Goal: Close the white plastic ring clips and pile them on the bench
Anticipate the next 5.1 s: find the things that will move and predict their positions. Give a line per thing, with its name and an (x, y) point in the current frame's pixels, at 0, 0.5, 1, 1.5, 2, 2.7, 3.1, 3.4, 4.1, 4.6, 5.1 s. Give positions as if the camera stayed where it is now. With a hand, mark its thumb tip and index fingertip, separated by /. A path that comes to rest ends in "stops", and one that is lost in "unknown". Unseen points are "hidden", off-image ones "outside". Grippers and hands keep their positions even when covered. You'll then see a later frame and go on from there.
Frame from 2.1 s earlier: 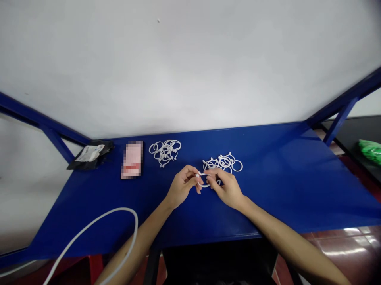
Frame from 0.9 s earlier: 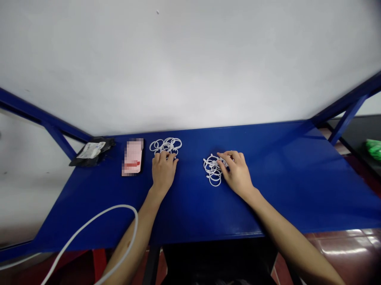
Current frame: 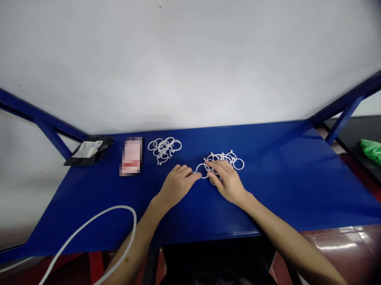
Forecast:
white plastic ring clip: (202, 171) (208, 179) (207, 185) (208, 180) hidden hidden hidden hidden hidden hidden hidden
white plastic ring clip: hidden hidden hidden hidden hidden (203, 166) (211, 181) (207, 186) hidden hidden hidden
white plastic ring clip: (176, 146) (176, 146) (176, 146) (176, 146) (176, 146) (176, 146) (176, 146) (176, 146) (179, 151) (203, 172) (209, 177)
left hand: (197, 176)/(200, 177) (202, 177)/(199, 172) (204, 177)/(201, 177) (202, 174)/(199, 172) (175, 155)/(172, 150) (194, 170)/(197, 168) (202, 180)/(203, 173) (204, 181)/(202, 173) (180, 159)/(179, 155) (197, 173)/(197, 177) (205, 187)/(202, 176)
right hand: (210, 173)/(205, 163) (210, 173)/(208, 171) (209, 179)/(205, 178) (211, 177)/(206, 175) (221, 160)/(218, 155) (219, 167)/(211, 158) (211, 175)/(207, 172) (208, 180)/(204, 179) (220, 163)/(215, 156) (207, 182)/(199, 171) (209, 175)/(205, 172)

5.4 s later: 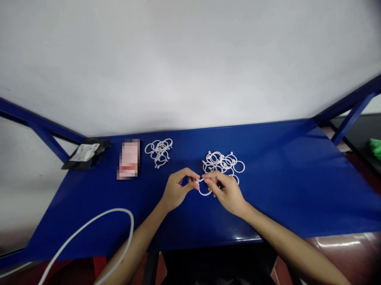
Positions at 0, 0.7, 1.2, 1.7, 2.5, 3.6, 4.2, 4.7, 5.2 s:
white plastic ring clip: (205, 187) (211, 177) hidden hidden hidden hidden hidden hidden hidden
white plastic ring clip: hidden hidden (170, 158) (202, 188) (203, 188) hidden hidden hidden hidden
white plastic ring clip: hidden hidden hidden hidden hidden (183, 166) (204, 186) (203, 194) hidden
left hand: (202, 184)/(198, 179) (191, 170)/(187, 165) (172, 162)/(172, 159) (195, 180)/(202, 182) (200, 179)/(198, 177) (183, 166)/(183, 167) (200, 182)/(201, 182) (202, 183)/(198, 185) (168, 164)/(165, 163)
right hand: (205, 181)/(202, 179) (212, 176)/(208, 175) (220, 163)/(219, 153) (205, 182)/(200, 175) (206, 184)/(200, 182) (211, 177)/(205, 169) (207, 184)/(204, 180) (203, 191)/(201, 191) (221, 162)/(219, 155)

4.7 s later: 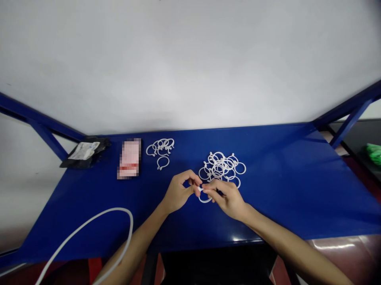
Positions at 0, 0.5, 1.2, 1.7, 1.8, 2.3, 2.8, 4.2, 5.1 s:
white plastic ring clip: (163, 162) (164, 162) (212, 183) (209, 189) (209, 191) (207, 187) (206, 185) hidden hidden
left hand: (204, 184)/(200, 185) (169, 164)/(166, 164) (202, 184)/(203, 185) (207, 184)/(200, 182) (207, 185)/(202, 183) (205, 182)/(204, 183) (197, 173)/(194, 167) (197, 180)/(204, 184) (203, 180)/(199, 171)
right hand: (205, 192)/(203, 192) (223, 163)/(221, 156) (212, 177)/(209, 174) (208, 185)/(207, 185) (208, 185)/(207, 186) (208, 183)/(209, 183) (209, 181)/(209, 181) (204, 185)/(202, 183) (208, 186)/(204, 186)

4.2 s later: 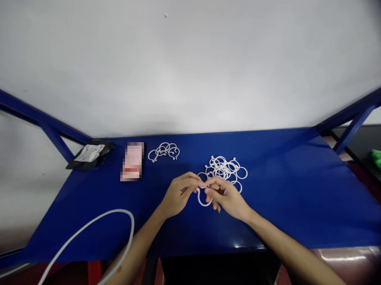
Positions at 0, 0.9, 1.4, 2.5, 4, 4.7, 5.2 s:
white plastic ring clip: (174, 152) (174, 152) (176, 158) (208, 194) hidden hidden hidden
white plastic ring clip: hidden hidden (173, 150) (173, 150) (205, 184) (207, 196) hidden
left hand: (198, 184)/(205, 188) (204, 184)/(200, 175) (180, 163)/(178, 163) (207, 191)/(207, 188) (202, 190)/(203, 187) (204, 186)/(202, 182) (167, 159)/(164, 154)
right hand: (205, 190)/(203, 187) (208, 190)/(205, 190) (219, 175)/(214, 167) (209, 189)/(204, 178) (213, 188)/(208, 177) (209, 192)/(203, 190) (219, 174)/(216, 172)

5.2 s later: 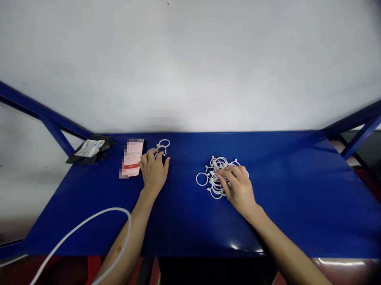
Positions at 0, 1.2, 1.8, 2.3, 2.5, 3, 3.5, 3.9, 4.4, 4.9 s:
white plastic ring clip: (161, 150) (208, 201) hidden hidden hidden hidden hidden hidden hidden hidden
white plastic ring clip: (164, 144) (164, 144) (186, 167) (206, 191) (206, 194) (210, 195) hidden hidden hidden hidden
white plastic ring clip: (151, 156) (151, 156) (151, 156) (151, 156) (151, 156) (151, 156) (160, 157) (207, 205) stops
left hand: (167, 157)/(164, 152) (205, 189)/(202, 188) (187, 172)/(187, 175) (204, 191)/(204, 185) (204, 189)/(199, 183) (203, 185)/(199, 182) (163, 159)/(164, 160) (200, 186)/(204, 191) (206, 191)/(203, 189) (203, 189)/(205, 191)
right hand: (219, 176)/(216, 173) (209, 196)/(200, 194) (219, 177)/(214, 167) (212, 186)/(205, 178) (209, 188)/(204, 184) (211, 188)/(208, 187) (222, 175)/(218, 166) (210, 194)/(203, 188) (210, 191)/(208, 191) (209, 194)/(209, 194)

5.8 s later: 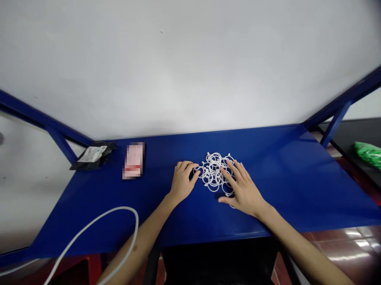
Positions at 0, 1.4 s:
left hand: (198, 171)/(199, 166) (208, 184)/(205, 163)
right hand: (218, 200)/(220, 168) (210, 188)/(207, 161)

